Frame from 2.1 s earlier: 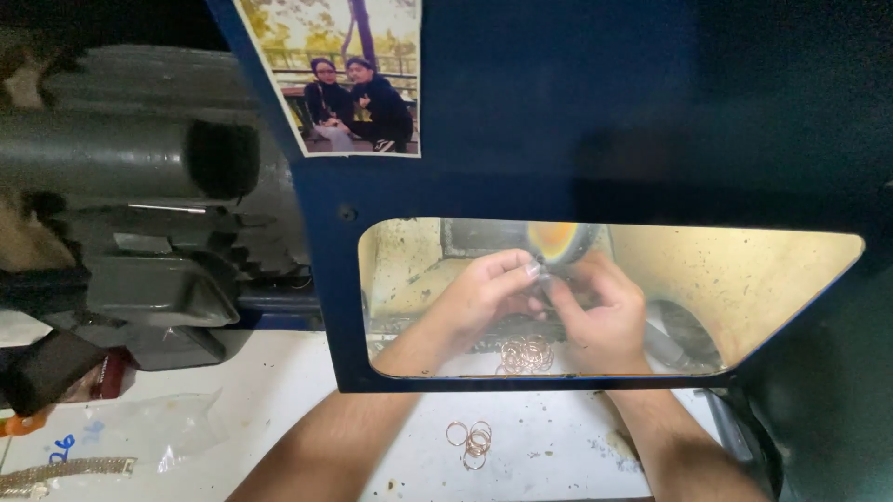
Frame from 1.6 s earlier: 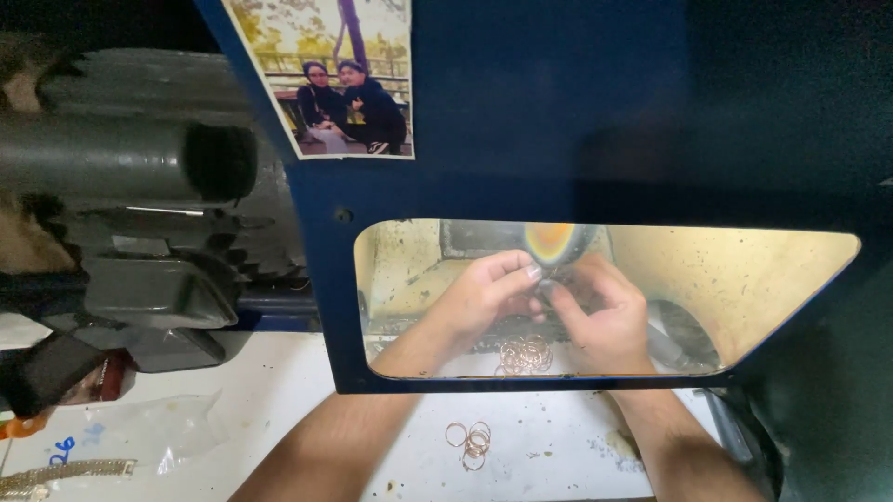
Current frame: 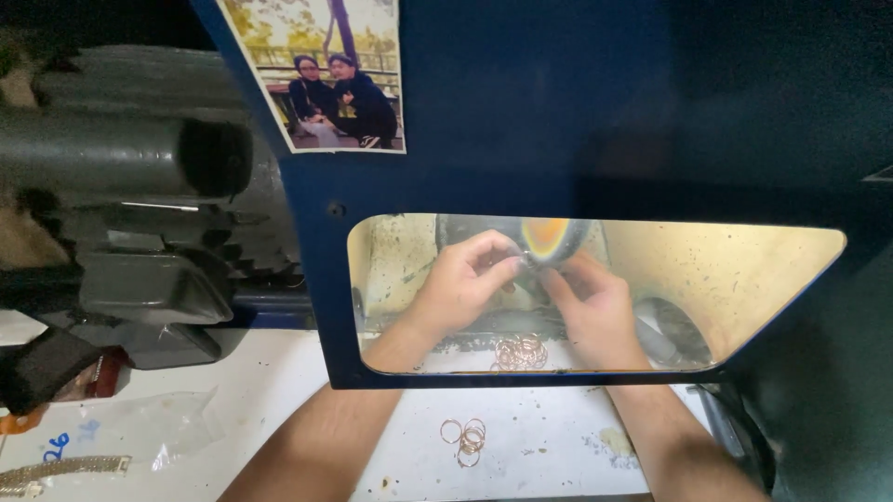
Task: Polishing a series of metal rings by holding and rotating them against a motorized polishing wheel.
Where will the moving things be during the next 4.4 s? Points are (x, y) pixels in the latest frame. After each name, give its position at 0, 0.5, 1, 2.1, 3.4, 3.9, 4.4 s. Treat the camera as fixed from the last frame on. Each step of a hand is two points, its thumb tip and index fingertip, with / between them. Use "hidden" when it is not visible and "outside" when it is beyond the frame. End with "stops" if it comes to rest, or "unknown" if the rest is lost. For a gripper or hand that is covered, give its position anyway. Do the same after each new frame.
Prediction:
left hand: (520, 256)/(527, 254) (526, 285)/(527, 278) (507, 261)/(503, 270) (524, 282)/(524, 275) (525, 268)/(526, 271) (521, 273)/(517, 268) (522, 272)/(521, 267)
right hand: (542, 272)/(535, 256) (543, 283)/(541, 272) (528, 342)/(531, 329) (532, 281)/(535, 258) stops

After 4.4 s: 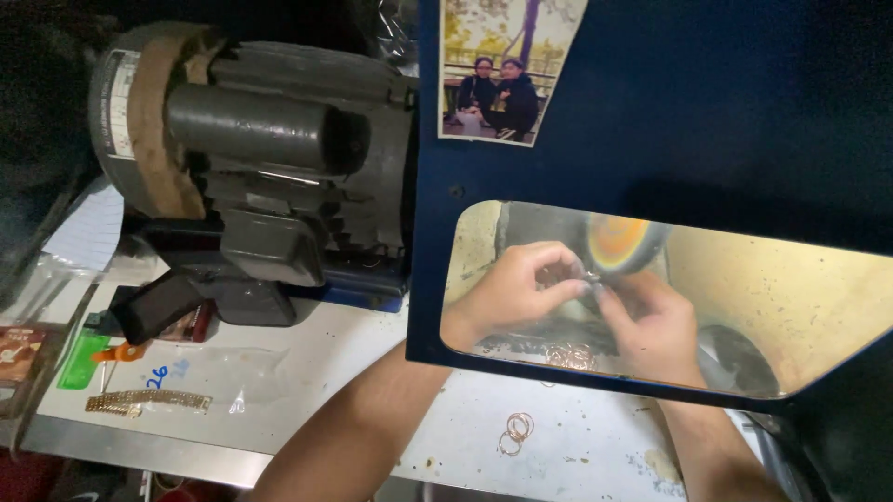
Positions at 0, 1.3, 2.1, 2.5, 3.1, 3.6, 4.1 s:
right hand: (593, 289)/(598, 276) (598, 291)/(600, 276) (600, 278)/(591, 266) (591, 286)/(596, 280) (593, 289)/(597, 278) (598, 280)/(596, 267) (607, 277)/(610, 264)

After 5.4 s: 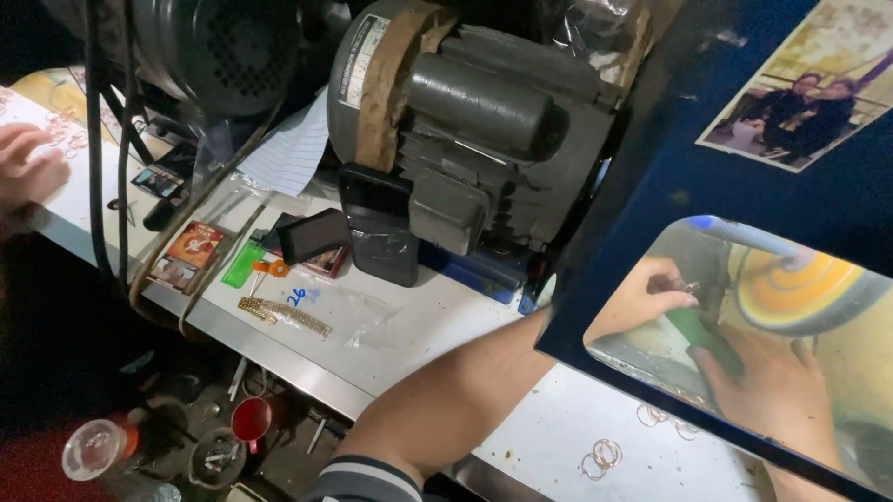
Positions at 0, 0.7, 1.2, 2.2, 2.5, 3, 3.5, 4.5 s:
thin metal ring: (691, 287) (687, 281) (678, 284) (729, 332) (721, 323) (725, 323) (726, 327) (743, 348)
green polishing compound bar: (703, 339) (737, 340) (739, 336) hidden hidden hidden hidden hidden
left hand: (697, 299)/(675, 301) (696, 292)/(664, 298) (682, 293)/(659, 292) (734, 335)/(730, 329) (730, 325)/(721, 327) (734, 327)/(722, 323) (736, 330)/(720, 327) (756, 362)/(743, 347)
right hand: (698, 352)/(713, 333) (726, 347)/(748, 320) (723, 343)/(752, 325) (722, 336)/(695, 336) (719, 339)/(700, 327) (720, 333)/(707, 336) (721, 337)/(713, 344) (727, 354)/(715, 352)

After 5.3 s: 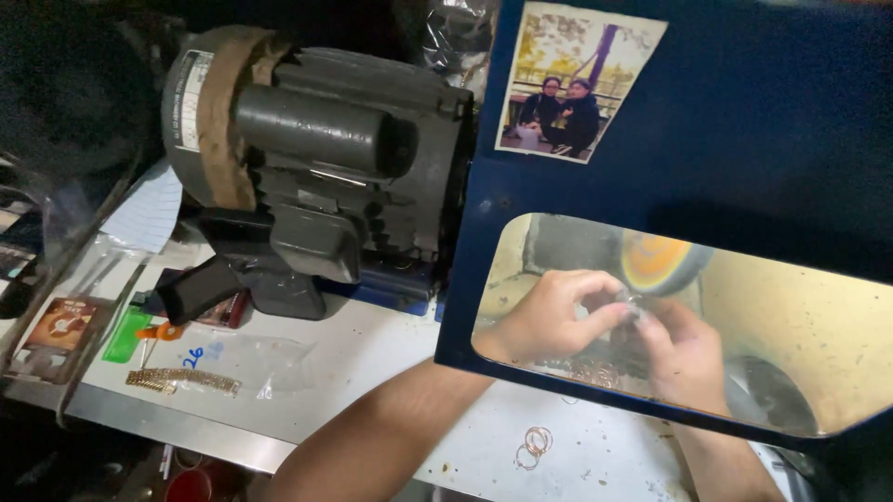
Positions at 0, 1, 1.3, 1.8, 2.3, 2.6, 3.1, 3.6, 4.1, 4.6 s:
left hand: (631, 310)/(630, 315) (625, 292)/(625, 294) (622, 299)/(619, 306) (623, 302)/(616, 304) (618, 308)/(616, 300) (621, 294)/(623, 291) (619, 292)/(621, 287) (616, 292)/(616, 290) stops
right hand: (638, 311)/(624, 307) (638, 291)/(625, 291) (634, 301)/(625, 290) (637, 307)/(630, 293) (631, 308)/(635, 291) (623, 298)/(619, 292) (627, 300)/(619, 287) (621, 299)/(613, 283) (625, 303)/(619, 291) (628, 300)/(618, 295)

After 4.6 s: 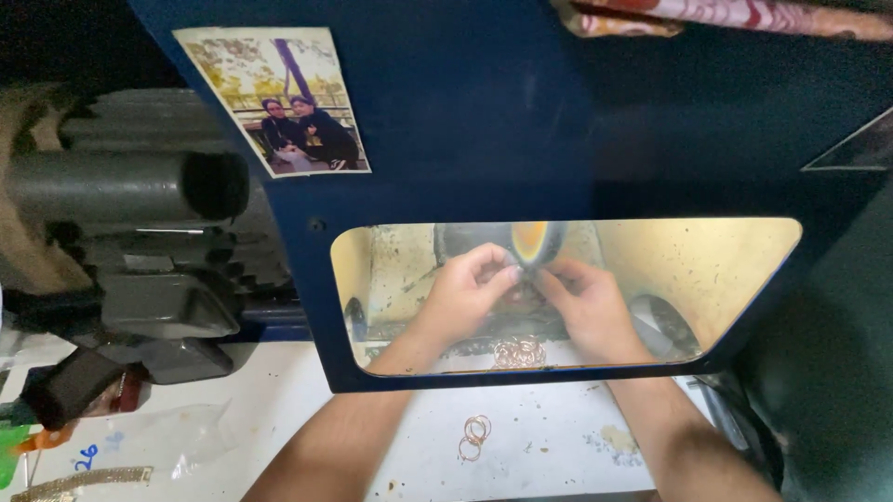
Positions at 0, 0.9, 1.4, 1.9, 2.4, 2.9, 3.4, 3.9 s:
left hand: (518, 272)/(521, 270) (518, 277)/(517, 273) (516, 261)/(524, 264) (522, 280)/(519, 277) (516, 266)/(516, 270) (519, 277)/(522, 276) (526, 274)/(533, 276) (534, 271)/(541, 273)
right hand: (533, 272)/(525, 269) (532, 280)/(531, 267) (527, 273)/(525, 263) (535, 279)/(533, 270) (530, 269)/(530, 263) (532, 290)/(541, 285) (528, 285)/(542, 282) (535, 277)/(543, 267)

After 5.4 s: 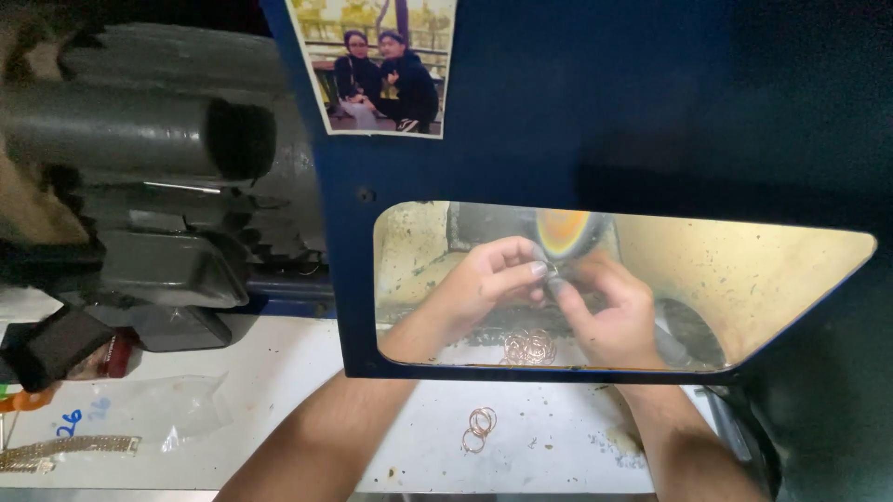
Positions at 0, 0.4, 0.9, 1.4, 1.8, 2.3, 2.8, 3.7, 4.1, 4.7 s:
thin metal ring: (551, 269) (550, 268) (553, 272) (554, 271) (552, 270) (551, 283) (549, 263) (549, 263) (545, 257) (542, 322)
left hand: (548, 266)/(553, 265) (551, 261)/(553, 275) (546, 269)/(548, 278) (555, 263)/(559, 281) (552, 262)/(558, 280) (543, 275)/(544, 265) (545, 263)/(547, 261) (544, 258)/(546, 264) (538, 254)/(540, 262) (513, 238)/(505, 267)
right hand: (549, 280)/(558, 277) (549, 272)/(560, 271) (543, 292)/(556, 284) (555, 273)/(562, 273) (553, 269)/(556, 270) (556, 284)/(562, 281) (549, 272)/(547, 262) (555, 266)/(549, 258) (550, 269)/(548, 265) (553, 309)/(543, 305)

